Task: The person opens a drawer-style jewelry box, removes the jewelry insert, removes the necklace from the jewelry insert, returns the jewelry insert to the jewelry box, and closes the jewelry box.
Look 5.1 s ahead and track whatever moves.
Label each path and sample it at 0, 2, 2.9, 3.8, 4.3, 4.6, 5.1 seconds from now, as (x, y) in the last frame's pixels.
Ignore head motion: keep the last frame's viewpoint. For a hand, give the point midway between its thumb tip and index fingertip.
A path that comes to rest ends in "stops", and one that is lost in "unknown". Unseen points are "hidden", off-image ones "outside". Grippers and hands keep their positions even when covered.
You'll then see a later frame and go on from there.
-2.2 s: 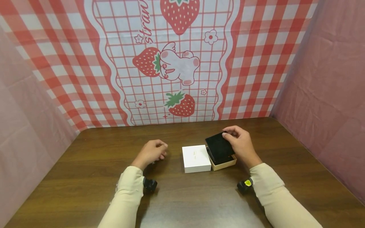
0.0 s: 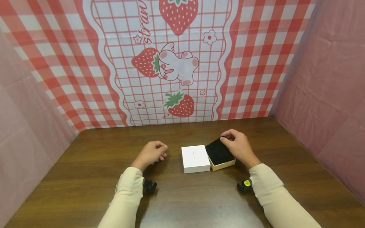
left hand: (171, 147) (171, 148) (172, 148) (172, 148) (176, 149) (179, 151) (183, 151)
right hand: (224, 137) (224, 144) (220, 146) (220, 148) (221, 143) (223, 142) (225, 141)

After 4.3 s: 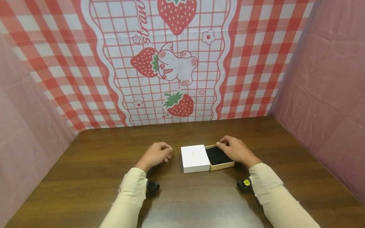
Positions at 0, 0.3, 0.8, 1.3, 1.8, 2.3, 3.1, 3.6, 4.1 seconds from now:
left hand: (175, 149) (179, 151) (183, 151) (185, 149) (188, 149) stops

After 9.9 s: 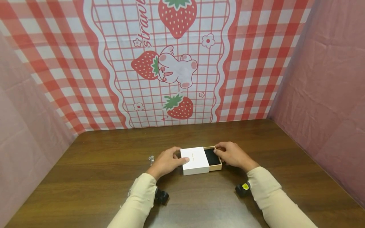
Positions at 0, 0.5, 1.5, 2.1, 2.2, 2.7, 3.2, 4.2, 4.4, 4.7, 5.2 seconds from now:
right hand: (217, 150) (215, 150) (214, 150) (213, 151) (213, 151) (212, 151) (212, 154) stops

